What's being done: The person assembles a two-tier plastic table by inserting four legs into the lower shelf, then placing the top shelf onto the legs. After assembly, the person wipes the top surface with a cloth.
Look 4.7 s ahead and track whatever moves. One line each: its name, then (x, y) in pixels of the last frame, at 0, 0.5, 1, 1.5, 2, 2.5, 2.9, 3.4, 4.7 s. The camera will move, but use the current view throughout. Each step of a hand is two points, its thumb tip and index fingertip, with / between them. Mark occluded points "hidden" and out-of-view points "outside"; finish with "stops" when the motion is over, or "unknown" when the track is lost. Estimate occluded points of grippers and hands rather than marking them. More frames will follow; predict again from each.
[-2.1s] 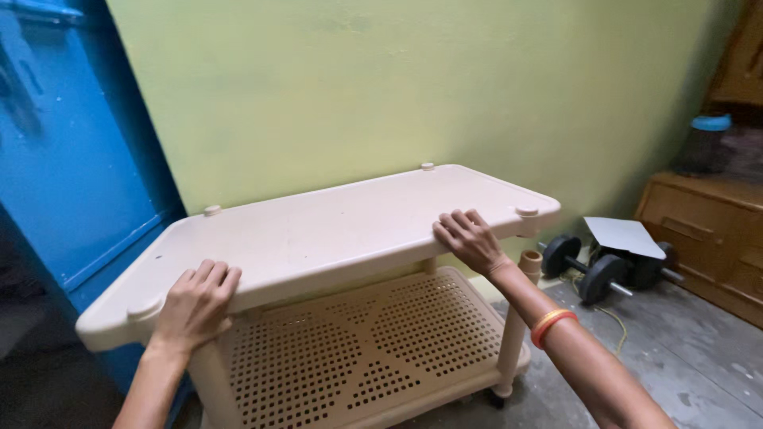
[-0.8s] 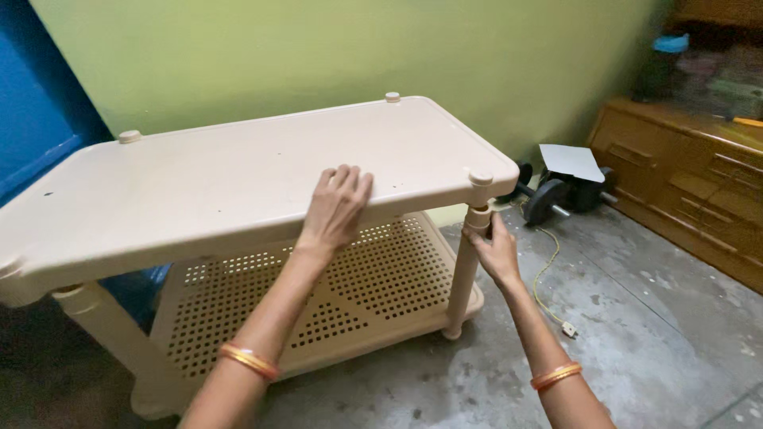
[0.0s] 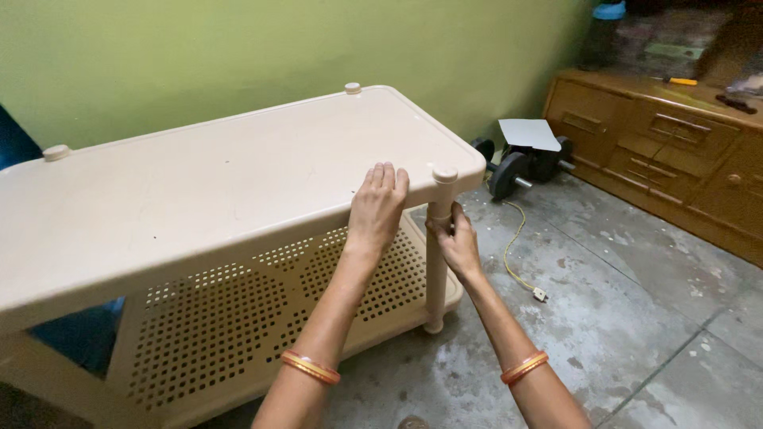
beige plastic table top: (232, 185) (182, 197) (160, 230) (163, 217) (153, 236) (149, 231) (163, 228) (145, 229) (222, 192)
beige plastic table leg: (436, 268) (418, 272) (380, 313) hidden hidden hidden hidden hidden (431, 264)
beige plastic table leg: (66, 384) (66, 384) (66, 384) (8, 422) (16, 418) (3, 407) (27, 428) stops
left hand: (386, 192)/(396, 167) (363, 229)/(376, 179) (15, 365)/outside (20, 387)/outside (17, 379)/outside (11, 379)/outside outside outside (406, 186)/(416, 162)
right hand: (429, 223)/(442, 207) (411, 241)/(430, 240) (116, 320)/(68, 284) (132, 265)/(64, 273) (153, 285)/(69, 287) (138, 294)/(56, 296) (161, 302)/(66, 298) (164, 298)/(69, 298) (418, 237)/(441, 224)

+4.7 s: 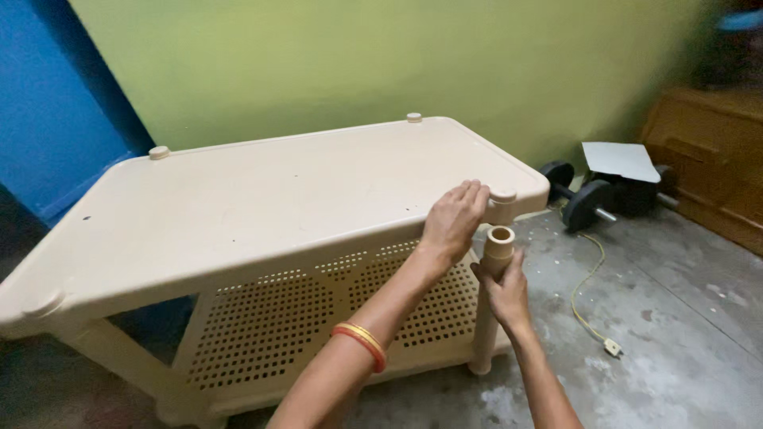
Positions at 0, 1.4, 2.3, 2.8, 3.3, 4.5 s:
beige plastic table top: (286, 203) (273, 224) (260, 206) (305, 213) (330, 208) (336, 206)
beige plastic table leg: (490, 304) (491, 326) (491, 326) (515, 319) (508, 305) (517, 311)
left hand: (466, 213)/(480, 190) (450, 249)/(436, 190) (302, 233)/(246, 176) (500, 270)/(553, 198) (481, 256)/(528, 209) (499, 257)/(540, 200)
right hand: (474, 268)/(500, 256) (557, 142)/(595, 119) (555, 150)/(580, 115) (503, 270)/(505, 250) (479, 259)/(482, 253) (494, 264)/(507, 249)

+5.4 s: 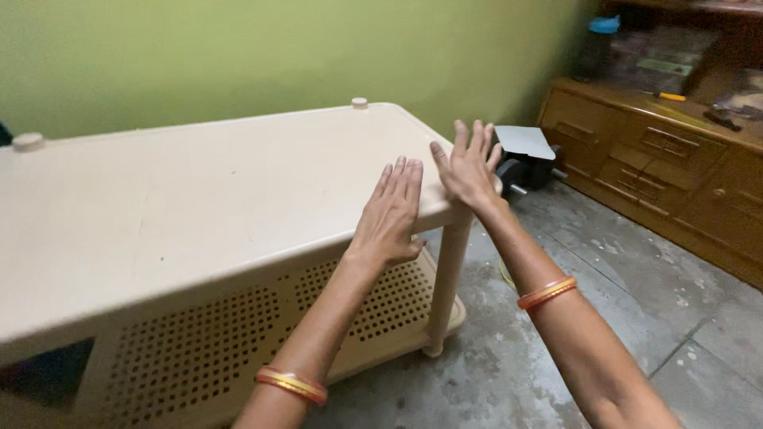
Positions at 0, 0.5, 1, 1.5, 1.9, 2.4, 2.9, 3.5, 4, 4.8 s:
beige plastic table top: (227, 197) (202, 227) (61, 266) (28, 248) (45, 247) (136, 237) (185, 244) (322, 245) (476, 194) (425, 206)
perforated beige lower shelf: (274, 334) (274, 334) (274, 334) (274, 334) (274, 334) (274, 334) (308, 337) (345, 376) (413, 297) (379, 322)
beige plastic table leg: (447, 284) (447, 284) (447, 284) (447, 284) (447, 284) (447, 284) (427, 258) hidden hidden hidden
beige plastic table leg: outside outside outside outside outside outside outside outside (549, 371) hidden
beige plastic table leg: hidden hidden hidden hidden hidden hidden hidden hidden (294, 191) (201, 234)
beige plastic table leg: hidden hidden hidden hidden hidden hidden hidden hidden (374, 383) outside
left hand: (417, 246)/(413, 165) (44, 351)/outside outside outside outside outside (18, 341)/(25, 328) (174, 280)/(164, 264) (287, 292)/(280, 272) (260, 289)/(206, 233)
right hand: (434, 146)/(461, 125) (99, 340)/(103, 284) outside outside outside outside (38, 402)/(81, 394) (506, 328)/(496, 314) (395, 237)/(414, 229) (476, 300)/(463, 266)

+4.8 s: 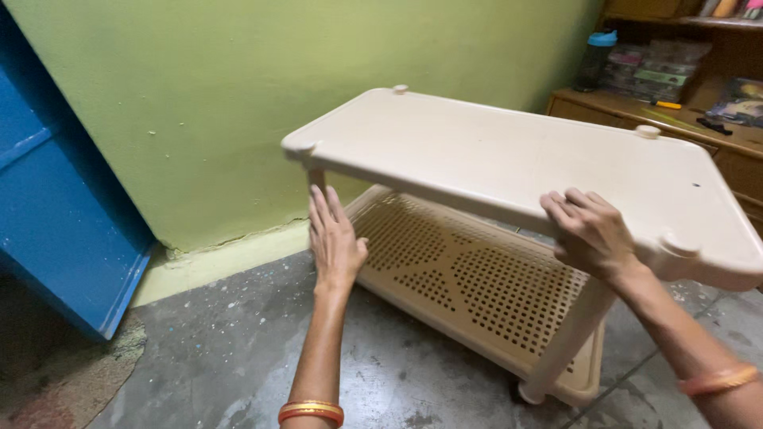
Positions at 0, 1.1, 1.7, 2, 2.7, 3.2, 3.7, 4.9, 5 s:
beige plastic table top: (513, 161) (395, 159) (389, 153) (383, 151) (385, 145) (384, 148) (380, 148) (374, 141) (382, 140)
perforated beige lower shelf: (459, 268) (375, 275) stops
beige plastic table leg: (317, 191) (273, 334) (267, 324) (269, 327) (264, 327) (252, 320) stops
beige plastic table leg: (570, 334) (524, 228) stops
left hand: (363, 239)/(326, 188) (200, 234)/(168, 240) (198, 213)/(204, 234) (180, 210)/(192, 234) (176, 217)/(195, 249) (179, 223)/(199, 259) (178, 227)/(190, 256) (175, 225)/(178, 237) (168, 225)/(178, 239)
right hand: (557, 233)/(549, 205) (288, 270)/(278, 270) (266, 261)/(254, 262) (275, 258)/(253, 271) (265, 251)/(238, 255) (242, 147)/(268, 154) (175, 135)/(204, 81) (224, 181)/(237, 146) (279, 184)/(289, 157)

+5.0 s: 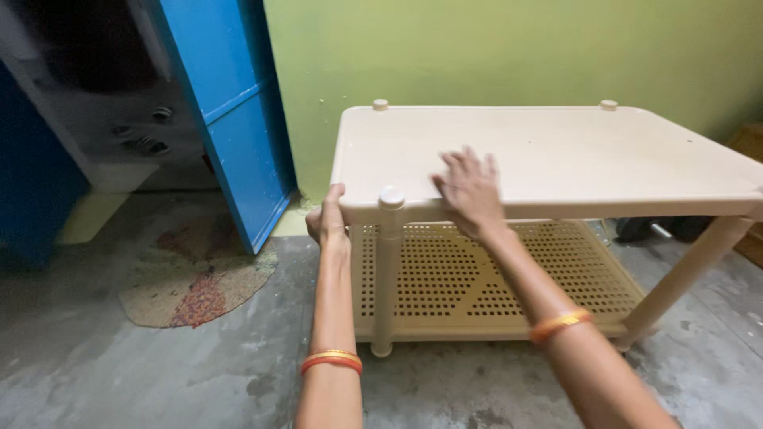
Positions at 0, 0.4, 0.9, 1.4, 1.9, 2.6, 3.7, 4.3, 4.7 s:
beige plastic table top: (536, 155) (519, 160) (539, 164) (543, 167) (551, 163) (547, 165) (508, 163) (521, 165) (477, 161)
beige plastic table leg: (682, 276) (682, 276) (682, 276) (682, 292) (688, 291) (712, 282) (697, 270) stops
left hand: (338, 188)/(339, 201) (296, 187)/(286, 198) (579, 221)/(579, 196) (614, 215)/(650, 192) (614, 211)/(646, 191) (614, 210)/(646, 192) (610, 216)/(635, 196) (622, 219)/(639, 195) (621, 237)/(635, 191)
right hand: (432, 174)/(443, 154) (595, 204)/(602, 187) (663, 233)/(728, 219) (675, 238)/(692, 231) (672, 243)/(685, 234) (669, 238)/(683, 227) (683, 173)/(726, 150) (726, 135)/outside (670, 167)/(714, 142)

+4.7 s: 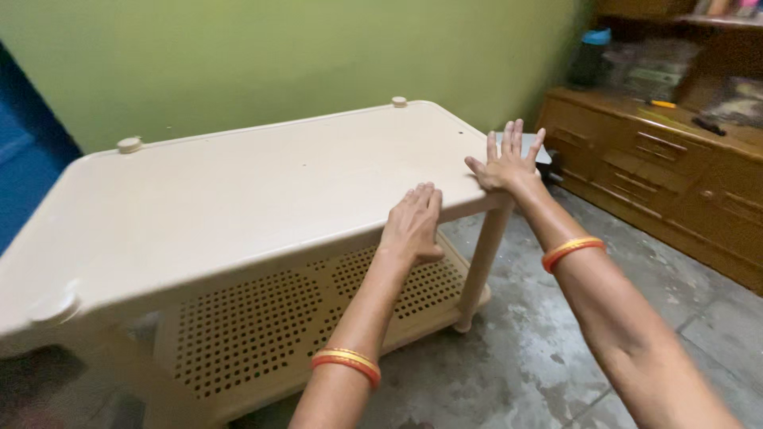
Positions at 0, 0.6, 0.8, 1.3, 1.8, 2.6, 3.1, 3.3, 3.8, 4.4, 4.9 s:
beige plastic table top: (274, 197) (319, 202) (318, 193) (316, 195) (322, 196) (303, 194) (296, 218) (296, 218) (296, 218) (312, 144) (308, 155)
perforated beige lower shelf: (316, 316) (316, 316) (316, 316) (316, 316) (316, 316) (316, 316) (316, 316) (332, 301) (332, 298) (333, 271) (332, 290)
left hand: (431, 240)/(432, 193) (266, 209)/(228, 187) (271, 208)/(235, 188) (269, 204)/(225, 187) (253, 194)/(211, 188) (274, 243)/(254, 220) (293, 335)/(284, 287) (301, 379)/(292, 328) (284, 311)/(282, 302) (219, 216)/(228, 152) (247, 352)/(238, 302)
right hand: (466, 160)/(494, 130) (360, 170)/(374, 147) (369, 156)/(384, 137) (425, 158)/(447, 145) (255, 222)/(258, 197) (267, 256)/(266, 223) (355, 329)/(325, 304) (382, 356)/(346, 339) (367, 348)/(357, 325) (350, 304)/(345, 294) (361, 321)/(353, 310)

